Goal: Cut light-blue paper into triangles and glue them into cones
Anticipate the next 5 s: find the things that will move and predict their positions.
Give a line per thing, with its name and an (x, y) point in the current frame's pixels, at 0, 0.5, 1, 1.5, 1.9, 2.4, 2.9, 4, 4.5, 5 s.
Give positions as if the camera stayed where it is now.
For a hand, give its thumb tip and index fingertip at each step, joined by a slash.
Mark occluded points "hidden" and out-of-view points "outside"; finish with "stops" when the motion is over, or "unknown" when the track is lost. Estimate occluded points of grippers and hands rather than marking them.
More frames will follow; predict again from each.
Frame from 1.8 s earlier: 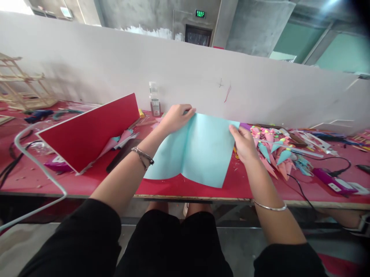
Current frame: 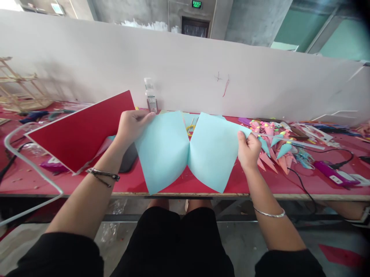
light-blue paper sheet: (208, 151) (218, 143) (218, 146) (214, 145) (213, 159) (219, 153) (244, 141) (201, 143) (181, 144) (176, 142)
light-blue paper half sheet: hidden hidden hidden hidden hidden (151, 166) (139, 133) (201, 119) stops
left hand: (154, 115)/(144, 126) (151, 141)/(159, 137) (159, 177)/(170, 156) (151, 155)/(150, 171) (145, 154)/(144, 165) (136, 150)/(131, 162) (133, 129)/(131, 143) (179, 119)/(186, 127) (169, 139)/(171, 141) (173, 135)/(176, 143)
right hand: (239, 132)/(243, 144) (246, 128)/(244, 139) (227, 153)/(225, 155) (226, 154)/(228, 168) (229, 158)/(233, 171) (235, 154)/(236, 167) (248, 151)/(247, 161) (214, 149)/(213, 164) (198, 153)/(193, 147) (184, 160)/(190, 141)

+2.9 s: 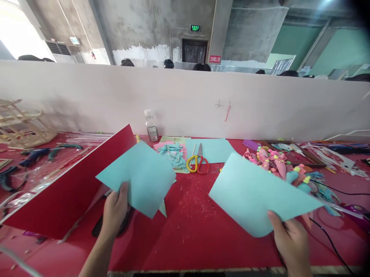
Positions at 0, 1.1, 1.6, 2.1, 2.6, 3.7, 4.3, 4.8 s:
light-blue paper sheet: (257, 194) (207, 196) (184, 193) (179, 196) (183, 208) (185, 206) (183, 209) (181, 212)
light-blue paper half sheet: (139, 178) (205, 149) stops
left hand: (132, 183)/(128, 200) (181, 165)/(189, 171) (170, 189)/(173, 189) (175, 189)/(179, 193) (178, 201)/(185, 205) (182, 218)/(183, 227) (181, 207)/(184, 215) (178, 209)/(181, 208)
right hand: (265, 212)/(265, 222) (222, 206)/(222, 226) (204, 206)/(198, 196) (187, 230)/(195, 194) (191, 200)/(191, 194) (190, 205)/(191, 199) (186, 209)/(188, 201) (184, 212)/(185, 203)

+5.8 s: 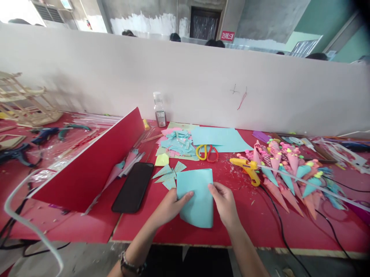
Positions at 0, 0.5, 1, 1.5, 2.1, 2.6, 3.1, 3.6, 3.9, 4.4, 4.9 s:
light-blue paper sheet: (195, 198) (192, 198) (196, 217) (198, 226) (206, 217) (202, 219) (197, 214) (192, 218) (199, 211) (201, 211) (196, 209)
left hand: (193, 193)/(194, 196) (189, 189)/(190, 185) (183, 189)/(180, 172) (192, 197)/(188, 203) (190, 196)/(185, 202) (188, 194)/(182, 206) (183, 193)/(174, 204) (189, 190)/(187, 196) (171, 183)/(170, 190) (191, 196)/(185, 202) (186, 196)/(184, 202)
right hand: (209, 185)/(208, 193) (206, 186)/(206, 197) (199, 197)/(208, 207) (197, 205)/(201, 212) (201, 197)/(203, 202) (207, 192)/(207, 198) (216, 185)/(213, 187) (195, 193)/(198, 200) (207, 189)/(209, 198) (204, 192)/(204, 196) (215, 186)/(214, 193)

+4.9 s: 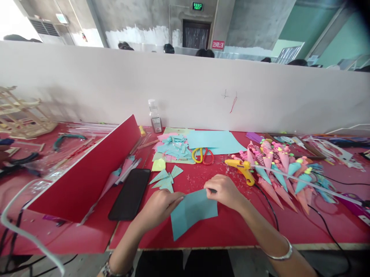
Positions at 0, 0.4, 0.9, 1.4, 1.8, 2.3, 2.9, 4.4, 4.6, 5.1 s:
light-blue paper sheet: (193, 212) (194, 214) (197, 211) (192, 193) (192, 206) (193, 204) (195, 207) (201, 210) (204, 210) (210, 209)
left hand: (182, 198)/(181, 206) (180, 197)/(177, 204) (172, 189)/(173, 195) (183, 194)/(185, 191) (197, 214)/(195, 209) (197, 226)/(195, 209) (179, 199)/(178, 206) (192, 194)/(194, 182) (193, 194)/(194, 183) (192, 204)/(197, 190)
right hand: (210, 188)/(210, 194) (204, 191)/(203, 194) (206, 189)/(206, 196) (211, 181)/(208, 184) (188, 223)/(194, 206) (188, 233)/(190, 207) (212, 193)/(211, 200) (219, 200)/(215, 200) (223, 201)/(219, 201) (222, 212)/(221, 200)

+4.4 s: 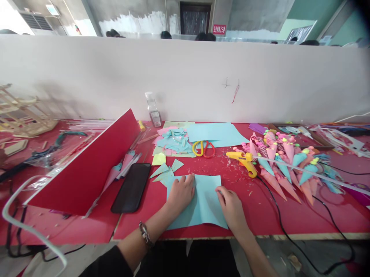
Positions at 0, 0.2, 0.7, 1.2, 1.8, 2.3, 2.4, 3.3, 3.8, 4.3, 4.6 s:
light-blue paper sheet: (201, 202) (205, 203) (211, 201) (225, 203) (221, 192) (218, 196) (217, 197) (215, 193) stops
left hand: (193, 187)/(194, 175) (194, 187)/(195, 176) (193, 197)/(197, 183) (195, 197)/(197, 184) (198, 210)/(205, 199) (204, 207)/(207, 206) (205, 206)/(208, 203) (211, 207)/(212, 186) (211, 211)/(212, 189) (209, 212)/(214, 195) (205, 214)/(214, 194)
right hand: (220, 192)/(216, 192) (223, 194)/(220, 194) (223, 205)/(222, 193) (235, 210)/(230, 210) (240, 213)/(226, 201) (227, 204)/(226, 209) (223, 200)/(224, 204) (219, 189)/(221, 192) stops

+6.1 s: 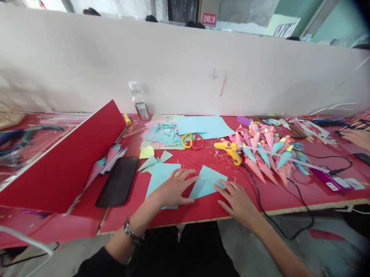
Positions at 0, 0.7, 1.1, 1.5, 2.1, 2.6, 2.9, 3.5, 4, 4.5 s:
light-blue paper sheet: (208, 182) (208, 190) (209, 191) (209, 197) (203, 199) (203, 194) (204, 193) (206, 191) (203, 193) (202, 193)
left hand: (192, 203)/(201, 178) (208, 228)/(213, 194) (207, 226)/(212, 200) (206, 227)/(209, 202) (190, 210)/(195, 206) (193, 203)/(188, 205) (191, 202)/(187, 204) (194, 208)/(206, 206) (183, 213)/(196, 205) (183, 220)/(193, 204)
right hand: (218, 200)/(213, 186) (211, 217)/(211, 196) (218, 212)/(211, 200) (215, 216)/(207, 201) (213, 209)/(207, 205) (208, 200)/(209, 200) (209, 198)/(211, 199) (210, 197)/(214, 201) (210, 197)/(213, 200) (209, 211)/(197, 203)

